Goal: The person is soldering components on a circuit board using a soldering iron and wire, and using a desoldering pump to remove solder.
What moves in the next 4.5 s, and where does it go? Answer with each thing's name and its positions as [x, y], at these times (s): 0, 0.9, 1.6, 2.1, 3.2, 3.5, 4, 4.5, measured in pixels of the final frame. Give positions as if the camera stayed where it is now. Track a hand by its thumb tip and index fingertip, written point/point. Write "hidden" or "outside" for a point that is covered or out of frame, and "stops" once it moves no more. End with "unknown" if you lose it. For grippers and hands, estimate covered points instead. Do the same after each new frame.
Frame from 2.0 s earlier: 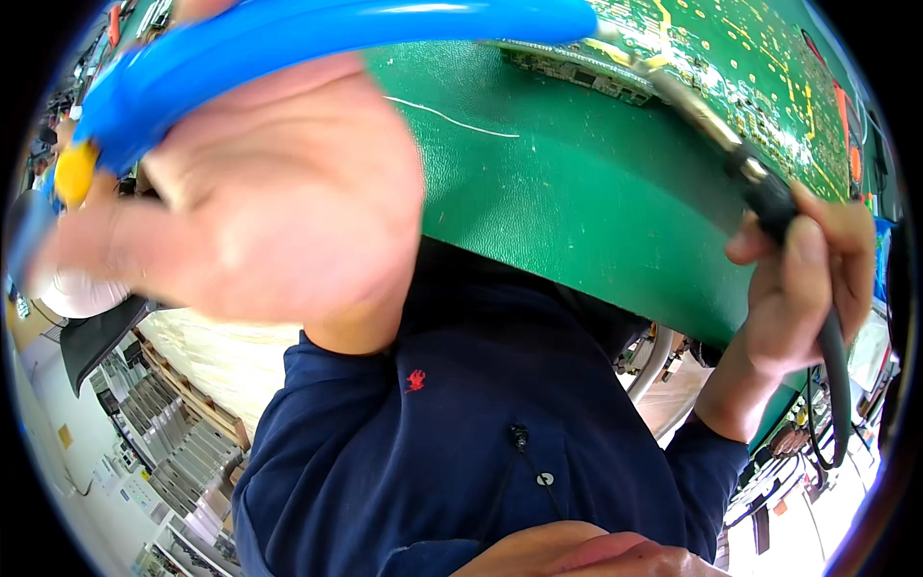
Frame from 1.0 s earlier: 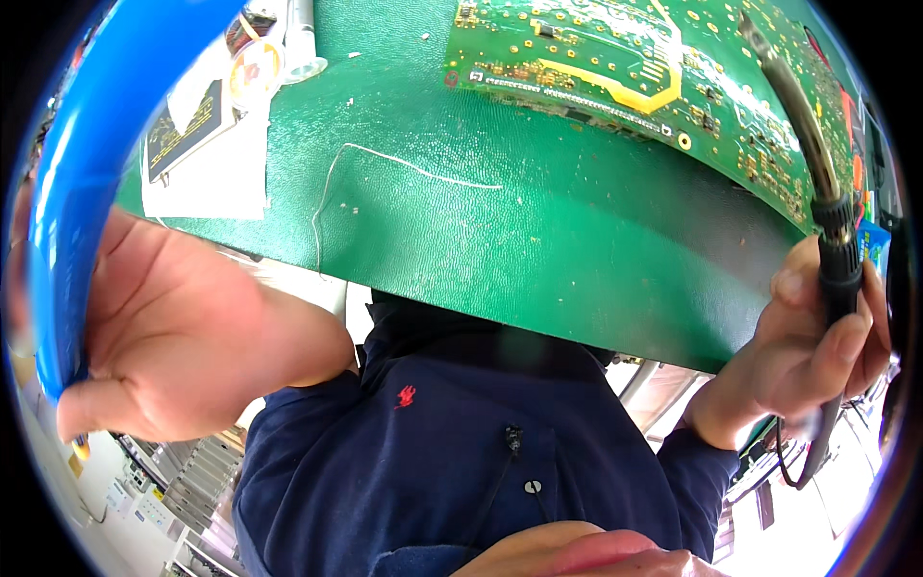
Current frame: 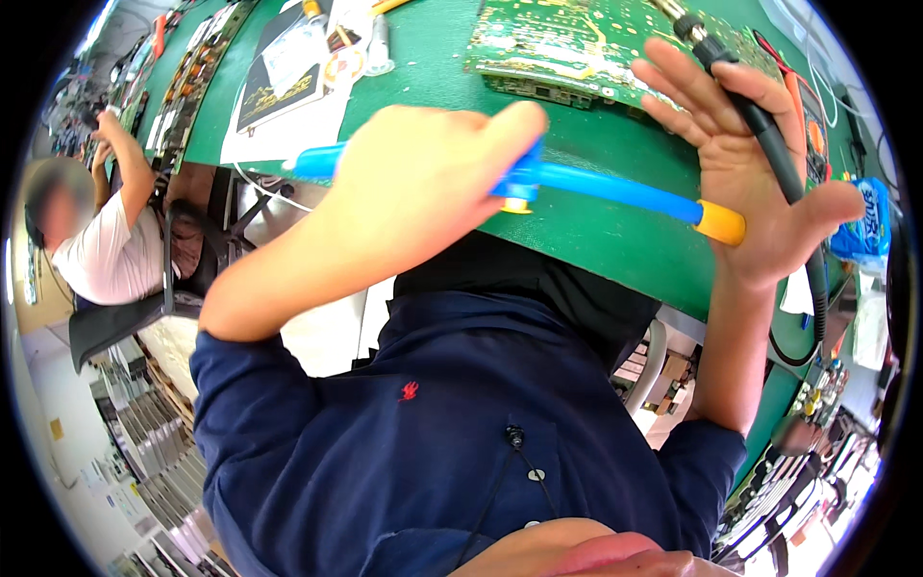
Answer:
blue desoldering pump: [483, 173] [390, 13] [342, 54] [319, 55] stops
black-handled soldering iron: [714, 55] [774, 52] [723, 48] [717, 50] [677, 95] [653, 121] [653, 145] [649, 140]
silver solder wire: [405, 114] [405, 114] [405, 114] [405, 114] [510, 77] [512, 95] [514, 85] [521, 86]
left hand: [490, 174]/[512, 134] [387, 40]/outside [312, 4]/[287, 17] [368, 56]/[360, 34] [471, 75]/[476, 53] [470, 89]/[480, 70] [487, 85]/[501, 65] [484, 89]/[503, 65]
right hand: [870, 213]/[736, 54] [830, 138]/[772, 63] [748, 98]/[715, 65] [762, 98]/[719, 59] [721, 159]/[713, 92] [687, 150]/[686, 109] [696, 163]/[683, 133] [700, 155]/[681, 123]

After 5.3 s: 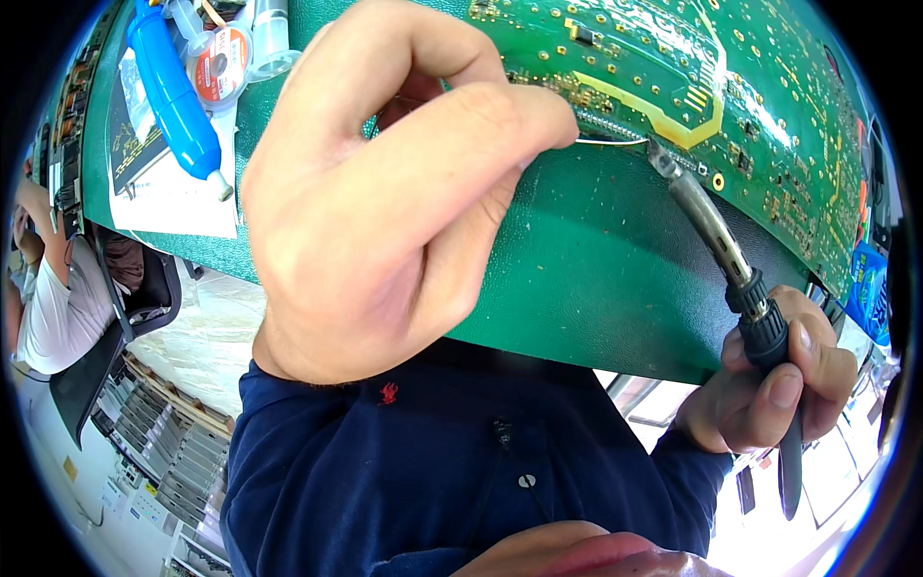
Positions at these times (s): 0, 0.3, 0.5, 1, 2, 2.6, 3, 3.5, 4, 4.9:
blue desoldering pump: [163, 75] [163, 75] [163, 75] [163, 75] [163, 75] [163, 75] [163, 75] [163, 75] [163, 75] [189, 27]
black-handled soldering iron: [750, 299] [744, 301] [743, 301] [743, 301] [743, 300] [742, 300] [741, 285] [740, 257] [739, 255] [733, 262]
silver solder wire: [591, 141] [588, 143] [592, 143] [593, 137] [595, 135] [589, 129] [506, 75] [359, 95] [366, 14] [318, 178]
left hand: [537, 136]/[585, 118] [515, 134]/[564, 115] [515, 134]/[564, 115] [524, 133]/[576, 114] [549, 130]/[604, 117] [519, 120]/[567, 104] [420, 131]/[490, 121] [382, 270]/[323, 193] [458, 192]/[397, 120] outside/[156, 34]
right hand: [787, 400]/[802, 326] [783, 402]/[790, 333] [783, 402]/[790, 333] [782, 400]/[789, 332] [784, 397]/[790, 331] [782, 399]/[789, 333] [772, 366]/[788, 318] [780, 311]/[780, 285] [778, 285]/[775, 268] [772, 285]/[766, 283]

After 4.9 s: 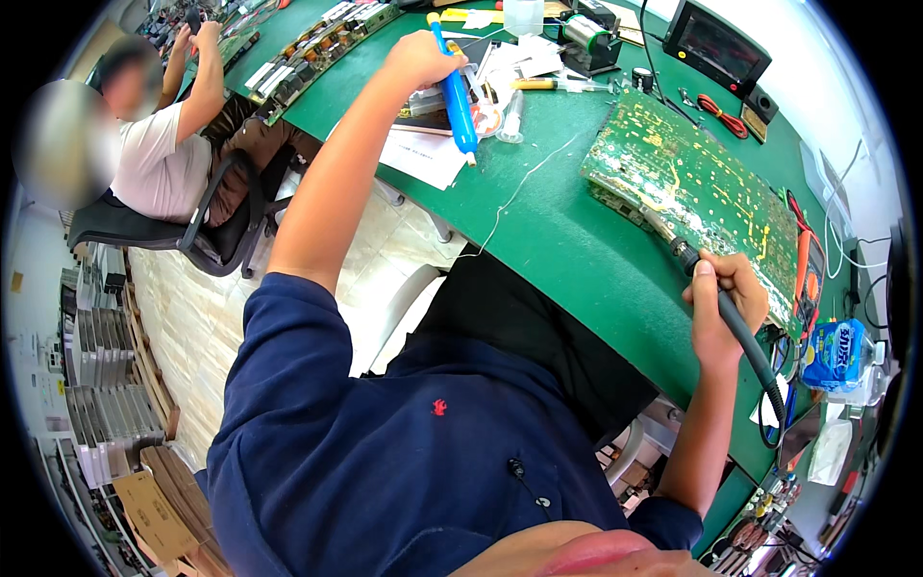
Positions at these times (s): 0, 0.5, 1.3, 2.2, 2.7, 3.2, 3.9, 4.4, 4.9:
blue desoldering pump: [453, 87] [366, 41] [599, 160] [613, 168] [626, 178] [625, 174] [489, 103] [340, 103] [379, 109]
black-handled soldering iron: [684, 254] [681, 249] [685, 252] [686, 252] [686, 252] [687, 251] [734, 249] [737, 254] [752, 249]
left hand: [471, 59]/[433, 72] [323, 11]/[350, 11] [478, 53]/[552, 37] [505, 53]/[571, 47] [523, 47]/[590, 51] [520, 53]/[588, 53] [371, 85]/[449, 44] [233, 145]/[327, 63] unknown

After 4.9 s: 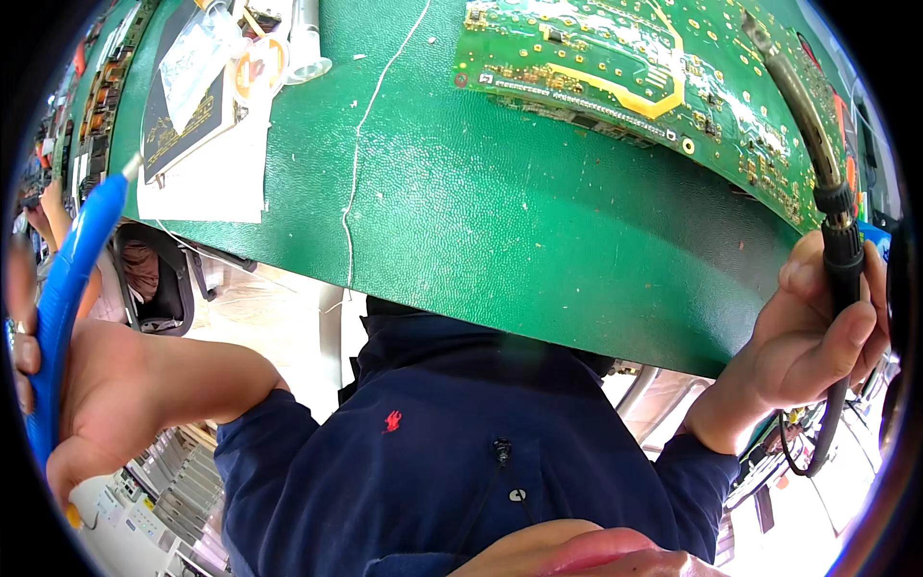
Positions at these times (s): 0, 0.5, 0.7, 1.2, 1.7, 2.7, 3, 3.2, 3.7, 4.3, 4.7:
blue desoldering pump: [104, 226] [143, 184] [390, 234] [476, 130] [512, 103] [220, 47] [200, 68] [205, 49] stops
black-handled soldering iron: [836, 213] [858, 184] [857, 177] [834, 166] [842, 157] hidden [861, 146] [860, 165] [858, 178] [798, 193] [764, 238]
silver solder wire: [358, 130] [358, 130] [358, 130] [358, 130] [358, 130] [358, 130] [358, 130] [358, 130] [340, 235] [610, 130] [593, 135]

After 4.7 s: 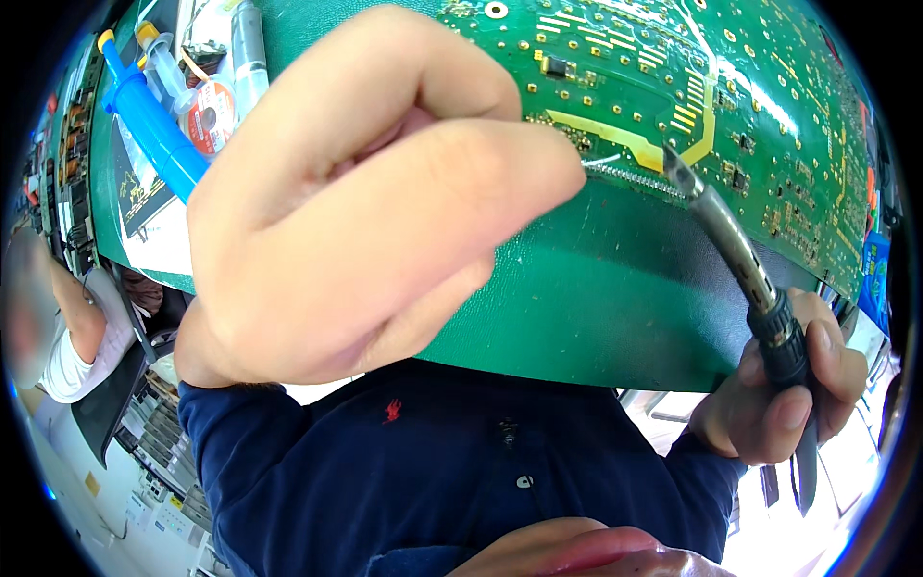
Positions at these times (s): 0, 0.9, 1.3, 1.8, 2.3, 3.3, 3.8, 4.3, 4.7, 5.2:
black-handled soldering iron: [772, 320] [753, 325] [742, 319] [750, 288] [754, 283] [752, 276] [750, 276] [743, 274] [738, 255] [715, 190]
silver solder wire: [594, 162] [601, 177] [597, 172] [597, 134] [603, 125] [597, 115] [594, 112] [560, 71] outside [287, 201]
left hand: [441, 158]/[546, 145] [476, 180]/[542, 153] [466, 177]/[532, 152] [468, 134]/[542, 106] [473, 120]/[548, 90] [478, 109]/[549, 85] [476, 105]/[547, 81] [458, 76]/[498, 54] [294, 11]/outside outside
right hand: [792, 443]/[823, 332] [788, 415]/[799, 357] [781, 412]/[792, 349] [772, 383]/[809, 314] [798, 371]/[806, 314] [792, 369]/[802, 307] [791, 372]/[799, 308] [786, 368]/[802, 305] [773, 303]/[788, 292] [759, 221]/[764, 245]

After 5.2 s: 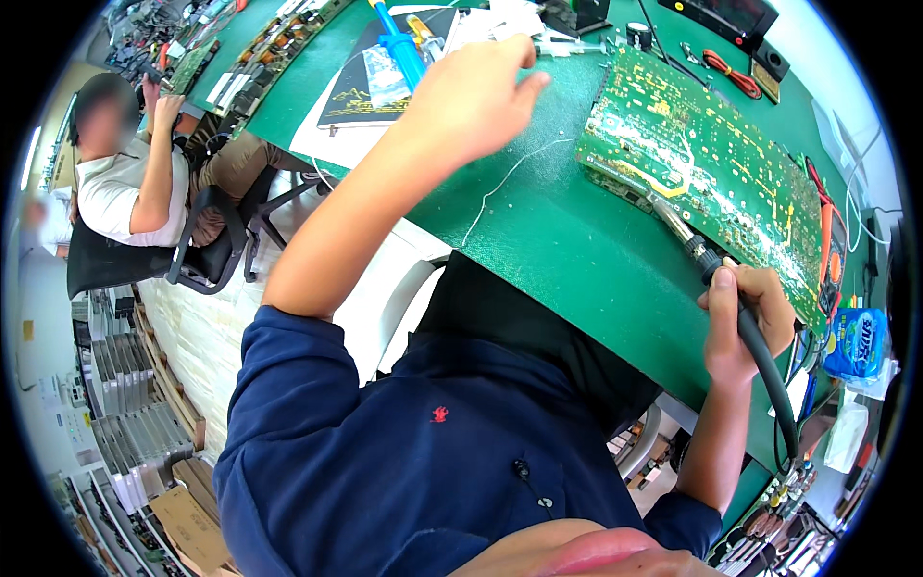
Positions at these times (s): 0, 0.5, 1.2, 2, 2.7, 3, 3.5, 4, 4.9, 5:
blue desoldering pump: [405, 58] [426, 74] [386, 75] [643, 179] [624, 182] [627, 180] [621, 163] [618, 163] [432, 91] [372, 79]
black-handled soldering iron: [702, 255] [705, 257] [704, 254] [709, 256] [708, 256] [707, 255] [708, 256] [709, 255] [762, 255] [769, 253]
left hand: [534, 76]/[518, 58] [433, 39]/[394, 59] [301, 4]/[325, 6] [361, 11]/outside [412, 32]/[559, 1] [533, 20]/outside [550, 24]/outside [547, 27]/[538, 7] [323, 92]/[393, 35] [276, 117]/[327, 50]
right hand: [725, 271]/[728, 284] [729, 268]/[733, 285] [728, 263]/[730, 280] [731, 265]/[733, 277] [731, 267]/[732, 278] [731, 266]/[730, 280] [731, 265]/[730, 280] [732, 265]/[731, 278] [792, 278]/[784, 270] [799, 284]/[791, 269]

